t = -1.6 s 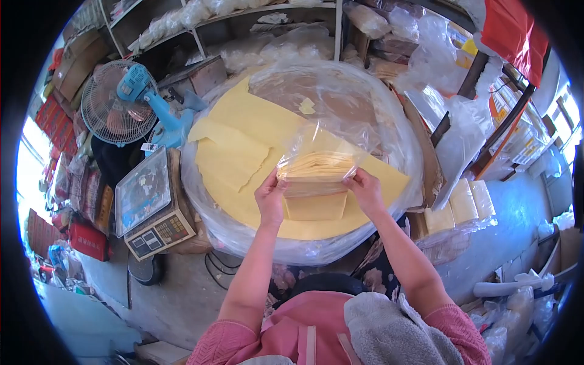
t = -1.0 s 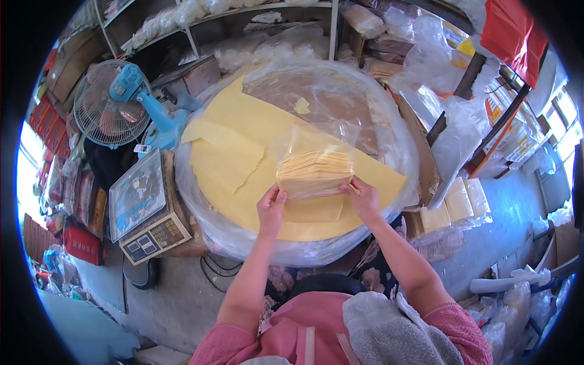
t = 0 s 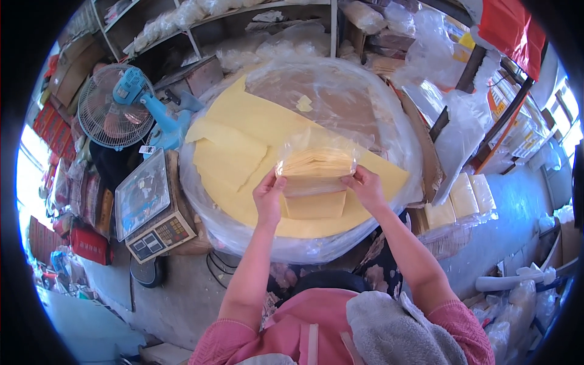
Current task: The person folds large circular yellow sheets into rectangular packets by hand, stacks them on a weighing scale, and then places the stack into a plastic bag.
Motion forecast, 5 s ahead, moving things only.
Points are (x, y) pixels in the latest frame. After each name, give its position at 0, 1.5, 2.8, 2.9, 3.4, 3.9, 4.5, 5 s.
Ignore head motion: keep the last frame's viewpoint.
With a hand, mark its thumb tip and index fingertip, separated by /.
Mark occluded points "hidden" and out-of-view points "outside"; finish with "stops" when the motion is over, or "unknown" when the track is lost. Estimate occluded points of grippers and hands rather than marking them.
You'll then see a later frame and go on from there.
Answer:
clear plastic zip bag: (316, 162) (314, 169) (313, 179) (312, 174) (309, 175) (311, 181) stops
stack of folded yellow packets: (316, 181) (314, 180) (314, 184) (313, 181) (311, 188) (314, 190) stops
left hand: (284, 177)/(281, 163) (281, 180)/(279, 171) (308, 205)/(300, 193) (310, 202)/(300, 189) (307, 207)/(285, 198) (307, 208)/(287, 208) (324, 172)/(318, 155) (295, 195)/(276, 177)
right hand: (341, 180)/(342, 167) (340, 183)/(341, 173) (335, 198)/(340, 180) (333, 195)/(338, 179) (334, 188)/(341, 186) (343, 186)/(348, 191) (343, 203)/(348, 200) (342, 207)/(349, 192)

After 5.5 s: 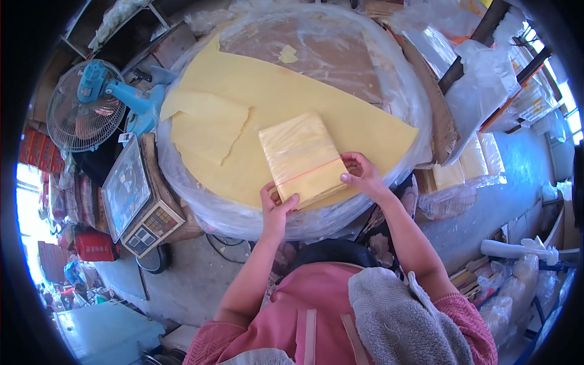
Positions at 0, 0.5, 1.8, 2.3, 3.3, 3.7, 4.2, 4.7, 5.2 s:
clear plastic zip bag: (299, 151) (306, 153) (303, 152) (288, 129) (294, 157) (295, 149) (304, 158) (307, 158) (300, 164)
stack of folded yellow packets: (302, 159) (307, 161) (303, 152) (289, 137) (295, 164) (297, 156) (307, 162) (309, 163) (301, 167)
left hand: (296, 194)/(279, 184) (297, 198)/(281, 190) (285, 197)/(278, 202) (224, 112)/(221, 96) (241, 153)/(236, 139) (281, 165)/(261, 129) (268, 165)/(252, 136) (276, 164)/(259, 138) (280, 167)/(262, 143)
right hand: (339, 176)/(344, 157) (345, 193)/(349, 166) (345, 175)/(355, 172) (348, 72)/(351, 68) (358, 125)/(362, 120) (360, 127)/(362, 112) (353, 134)/(361, 130) (351, 136)/(360, 129) (350, 138)/(358, 131)

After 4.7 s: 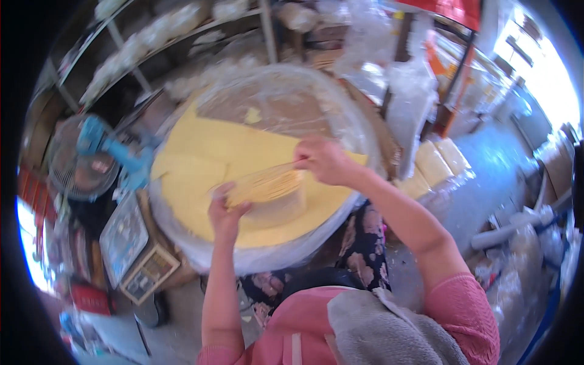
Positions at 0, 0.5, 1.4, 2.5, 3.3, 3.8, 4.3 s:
clear plastic zip bag: (269, 193) (265, 198) (263, 199) (260, 205) stops
stack of folded yellow packets: (271, 196) (266, 200) (264, 201) (262, 207) stops
right hand: (296, 168)/(302, 162) (295, 170)/(300, 163) (279, 174)/(284, 170) (265, 183)/(271, 177) (263, 182)/(269, 177) (252, 188)/(258, 181) (245, 192)/(249, 186)

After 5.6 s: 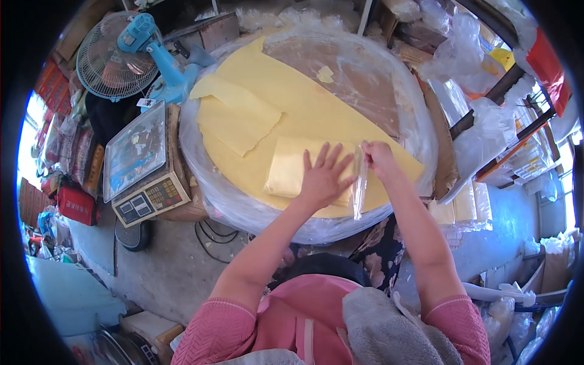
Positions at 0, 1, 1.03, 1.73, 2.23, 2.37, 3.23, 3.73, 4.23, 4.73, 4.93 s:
clear plastic zip bag: (315, 172) (317, 171) (318, 172) (450, 235) (437, 200) (448, 208) stops
stack of folded yellow packets: (308, 170) (311, 168) (312, 170) (450, 238) (437, 200) (448, 208) stops
small torn yellow sheet: (239, 113) (239, 113) (239, 113) (239, 113) (239, 113) (239, 113) (301, 138) (312, 156) (313, 155) (313, 139) (316, 136)
left hand: (353, 179)/(350, 153) (277, 174)/(299, 162) (287, 180)/(301, 165) (381, 241)/(378, 208) (353, 238)/(351, 215) (352, 229)/(356, 214) (270, 178)/(289, 166) (278, 189)/(292, 161) (281, 192)/(301, 178) (295, 153)/(286, 150) (306, 162)/(294, 139)
right hand: (361, 141)/(363, 147) (325, 253)/(321, 242) (330, 253)/(327, 242) (447, 260)/(444, 251) (436, 203)/(437, 207) (450, 220)/(457, 219) (430, 206)/(433, 196) (323, 164)/(337, 146) (335, 177)/(328, 161) (340, 155)/(346, 157) (337, 153)/(346, 149)

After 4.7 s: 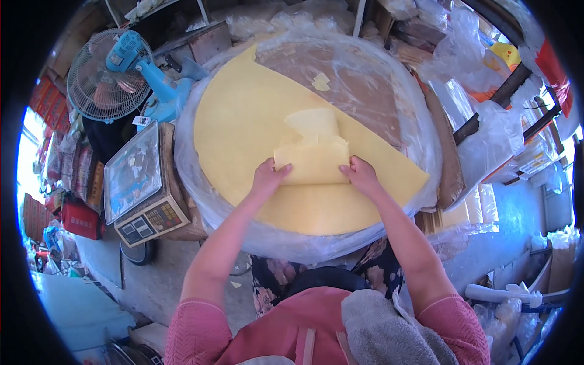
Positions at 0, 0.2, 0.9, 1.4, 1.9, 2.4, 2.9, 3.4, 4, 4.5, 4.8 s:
small torn yellow sheet: (312, 153) (315, 150) (315, 166) (314, 163) (276, 174) (121, 184) stops
large semicircular yellow sheet: (269, 149) (269, 149) (269, 149) (269, 149) (269, 149) (269, 149) (284, 160) (288, 153) (296, 102) outside (309, 131)
left hand: (294, 169)/(285, 165) (306, 178)/(293, 154) (286, 184)/(286, 169) (315, 168)/(303, 148) (283, 194)/(265, 179) (123, 192)/(107, 189) (266, 247)/(278, 240) (274, 221)/(272, 207) (302, 189)/(299, 169) (307, 186)/(299, 159) (240, 164)/(212, 149)
right hand: (342, 168)/(348, 169) (338, 165)/(348, 160) (345, 181)/(344, 175) (335, 158)/(343, 145) (302, 203)/(308, 184) (321, 224)/(307, 210) (327, 225)/(327, 222) (320, 211)/(328, 207) (355, 89)/(362, 90) outside (363, 196)/(349, 185)

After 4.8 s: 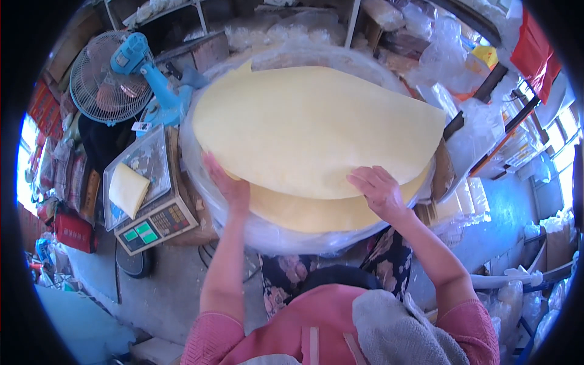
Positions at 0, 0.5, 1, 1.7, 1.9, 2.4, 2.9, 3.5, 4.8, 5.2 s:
large semicircular yellow sheet: (315, 132) (313, 149) (309, 147) (307, 148) (308, 150) (306, 150) (312, 165) (310, 168) (303, 165) (296, 166)
left hand: (247, 167)/(220, 152) (238, 172)/(240, 165) (285, 161)/(277, 145) (302, 165)/(293, 148) (296, 166)/(291, 149) (244, 161)/(238, 148) (256, 125)/(260, 108) (247, 111)/(248, 102) unknown
right hand: (366, 187)/(353, 177) (383, 182)/(387, 182) (370, 166)/(378, 166) (335, 171)/(333, 154) (333, 175)/(331, 160) (372, 176)/(372, 161) (387, 135)/(382, 120) (415, 140)/(416, 133) (341, 148)/(334, 130) (385, 151)/(381, 136)

